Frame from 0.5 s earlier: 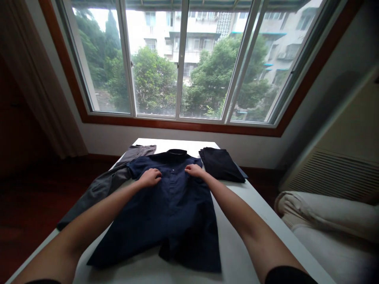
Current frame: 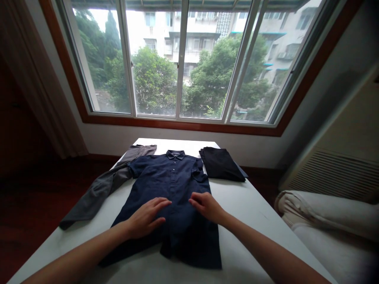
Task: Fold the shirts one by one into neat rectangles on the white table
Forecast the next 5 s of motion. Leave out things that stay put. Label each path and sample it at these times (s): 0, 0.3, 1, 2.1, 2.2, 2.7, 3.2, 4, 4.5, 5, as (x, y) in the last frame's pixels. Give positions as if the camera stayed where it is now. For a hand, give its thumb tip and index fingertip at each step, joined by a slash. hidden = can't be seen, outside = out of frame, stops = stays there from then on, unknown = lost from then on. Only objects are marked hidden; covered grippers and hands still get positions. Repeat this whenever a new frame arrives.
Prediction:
navy short-sleeved button-up shirt: (171, 197) (171, 197) (171, 199) (171, 191) (171, 191) (172, 190) (170, 212) stops
left hand: (165, 220)/(172, 203) (142, 276)/(147, 255) (135, 211)/(140, 210) (144, 213)/(143, 210) (147, 216)/(146, 212) (148, 196)/(149, 198) (124, 282)/outside (151, 231)/(163, 218) (155, 204)/(160, 193) (152, 180)/(149, 173)
right hand: (189, 201)/(194, 208) (205, 273)/(198, 252) (222, 225)/(220, 224) (210, 214)/(206, 208) (208, 215)/(204, 207) (207, 203)/(205, 207) outside (204, 259)/(203, 258) (194, 195)/(191, 190) (189, 180)/(193, 177)

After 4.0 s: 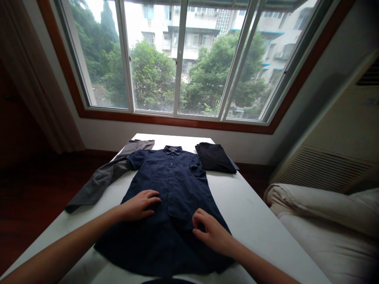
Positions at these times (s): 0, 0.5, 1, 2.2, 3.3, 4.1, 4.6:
left hand: (151, 212)/(162, 202) (154, 191)/(159, 182) (151, 171)/(148, 165) (147, 171)/(146, 163) (135, 164)/(134, 159) (139, 162)/(137, 158) (158, 177)/(156, 168)
right hand: (197, 231)/(196, 230) (190, 182)/(187, 179) (186, 171)/(189, 168) (221, 162)/(220, 160) (215, 161)/(211, 158) (208, 159)/(206, 157) (184, 176)/(185, 169)

